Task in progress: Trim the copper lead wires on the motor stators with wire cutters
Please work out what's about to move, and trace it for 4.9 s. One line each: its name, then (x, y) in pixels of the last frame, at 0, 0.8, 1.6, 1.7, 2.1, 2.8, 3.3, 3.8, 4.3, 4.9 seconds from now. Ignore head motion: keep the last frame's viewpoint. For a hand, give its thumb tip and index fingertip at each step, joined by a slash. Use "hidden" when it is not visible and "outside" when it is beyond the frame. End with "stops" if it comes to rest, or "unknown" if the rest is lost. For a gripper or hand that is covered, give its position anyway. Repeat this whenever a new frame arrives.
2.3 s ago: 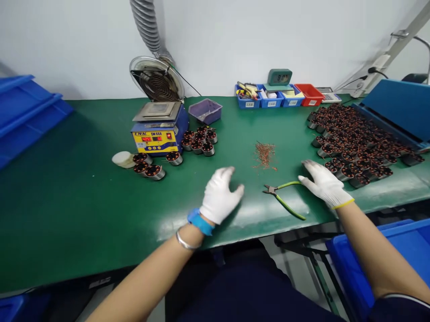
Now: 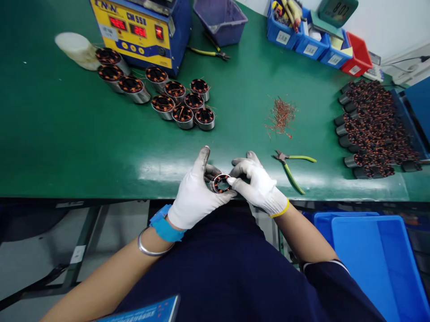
left hand: (232, 190)/(207, 146) (231, 189)/(210, 143) (227, 189)/(211, 143) (226, 189)/(211, 144) (226, 191)/(214, 150) (228, 182)/(227, 169) (228, 181)/(230, 177) (227, 179)/(231, 179) (226, 180)/(231, 178) (228, 190)/(231, 180)
right hand: (233, 179)/(237, 179) (242, 164)/(242, 162) (240, 171)/(240, 173) (243, 178)/(240, 178) (233, 189)/(225, 168) (240, 182)/(235, 176) (256, 185)/(253, 180) (252, 174)/(250, 142) (251, 187)/(241, 189) (230, 182)/(234, 188)

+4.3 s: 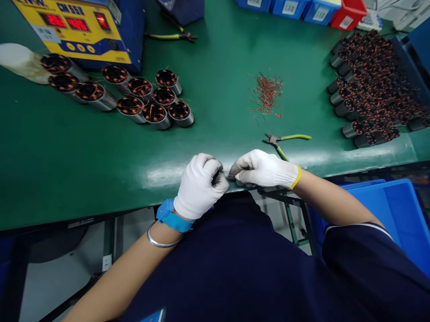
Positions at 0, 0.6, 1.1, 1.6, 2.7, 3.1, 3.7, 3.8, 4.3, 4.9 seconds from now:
copper-wound motor stator: (216, 177) (215, 178) (219, 186) (224, 196) (215, 209) (216, 193) (215, 180) (211, 171) (210, 158) (211, 156)
left hand: (216, 174)/(221, 172) (220, 184)/(220, 173) (216, 179)/(221, 182) (201, 184)/(208, 191) (164, 187)/(202, 194) (220, 201)/(224, 185) (223, 184)/(219, 167) (219, 176)/(214, 156) (214, 159)/(214, 159) (216, 153)/(215, 157)
right hand: (243, 176)/(233, 180) (220, 175)/(226, 181) (230, 190)/(235, 197) (238, 199)/(241, 205) (231, 206)/(237, 213) (230, 190)/(235, 202) (258, 169)/(253, 169) (281, 155)/(276, 152) (295, 168)/(295, 145) (286, 151)/(287, 125)

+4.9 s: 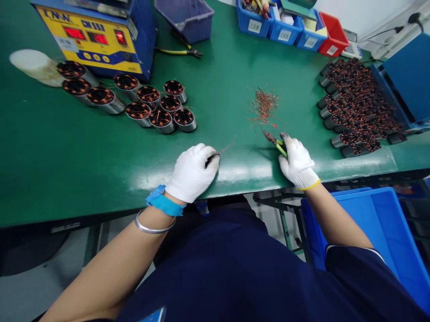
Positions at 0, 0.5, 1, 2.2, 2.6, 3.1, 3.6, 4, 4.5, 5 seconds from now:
green-handled wire cutters: (278, 146) (242, 176) (249, 167) (277, 159) stops
copper-wound motor stator: (211, 160) (212, 159) (202, 167) (228, 177) (231, 176) (231, 168) (228, 170) (226, 178) (229, 186) (226, 173)
left hand: (216, 157)/(215, 161) (217, 157)/(217, 158) (220, 172)/(195, 139) (226, 183)/(214, 181) (214, 170)/(212, 183) (205, 176)/(202, 186) (217, 171)/(207, 157) (226, 177)/(221, 160) (203, 158)/(202, 153) (223, 164)/(203, 143)
right hand: (281, 158)/(282, 134) (243, 197)/(234, 183) (249, 182)/(245, 175) (229, 183)/(226, 161) (233, 178)/(231, 160) (229, 171)/(231, 154) (228, 173)/(230, 159) (215, 191)/(224, 166) (217, 195)/(228, 172) (214, 192)/(230, 163)

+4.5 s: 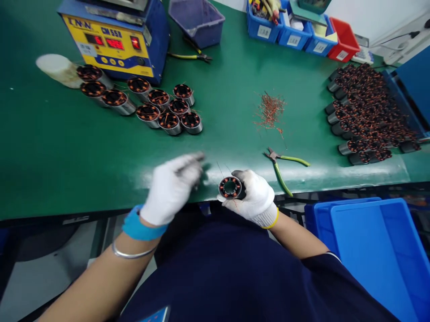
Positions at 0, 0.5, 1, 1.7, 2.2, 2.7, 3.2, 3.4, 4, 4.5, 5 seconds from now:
green-handled wire cutters: (281, 164) (281, 164) (281, 161) (265, 159) (246, 155) (248, 152) (246, 149) (247, 148) (249, 148) (231, 153) (251, 145)
copper-wound motor stator: (231, 189) (229, 176) stops
left hand: (207, 161)/(206, 156) (226, 167)/(207, 145) (230, 168)/(222, 142) (230, 164)/(226, 141) (230, 164)/(228, 141) (230, 165)/(225, 140) (230, 165)/(224, 140) (230, 165)/(224, 140) (229, 165)/(224, 139) (224, 166)/(216, 137) (221, 164)/(208, 132)
right hand: (219, 198)/(230, 174) (216, 195)/(233, 166) (282, 181)/(290, 154) (271, 164)/(259, 147) (255, 156)/(246, 145) (253, 154)/(245, 142) (250, 151)/(252, 146) (251, 149)/(252, 143) (254, 147)/(257, 144) (245, 145)/(239, 145) (258, 148)/(262, 143)

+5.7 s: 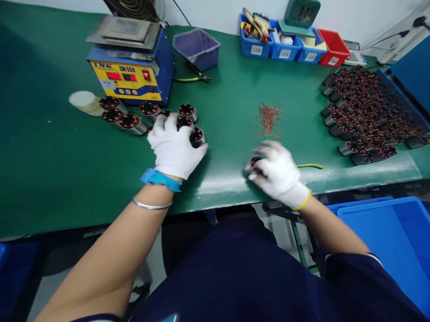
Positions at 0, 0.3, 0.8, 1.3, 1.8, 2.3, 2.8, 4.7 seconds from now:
copper-wound motor stator: (255, 167) (340, 148) hidden hidden hidden hidden hidden hidden
copper-wound motor stator: (197, 138) (203, 148) (214, 183) (216, 186) (215, 187) (216, 187) (217, 189) (219, 217)
left hand: (207, 144)/(199, 134) (213, 154)/(206, 153) (226, 188)/(191, 154) (226, 190)/(201, 151) (223, 191)/(207, 153) (224, 194)/(209, 155) (224, 191)/(225, 179) unknown
right hand: (251, 175)/(252, 166) (331, 154)/(341, 144) (213, 177)/(215, 174) (225, 170)/(227, 174) (227, 179)/(230, 177) (243, 182)/(248, 163) (230, 189)/(227, 184) (233, 217)/(239, 221)

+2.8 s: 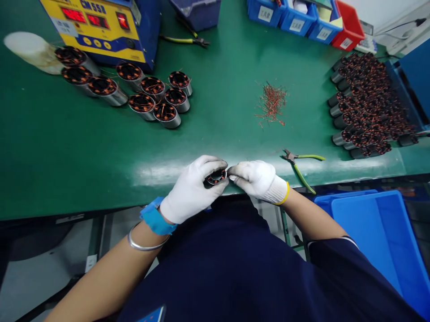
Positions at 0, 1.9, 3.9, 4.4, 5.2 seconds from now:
copper-wound motor stator: (216, 177) (223, 210) (221, 205) (225, 198) (223, 189)
right hand: (230, 177)/(226, 172) (239, 210)/(243, 213) (237, 202)/(244, 211) (238, 195)/(247, 206) (236, 191)/(242, 199)

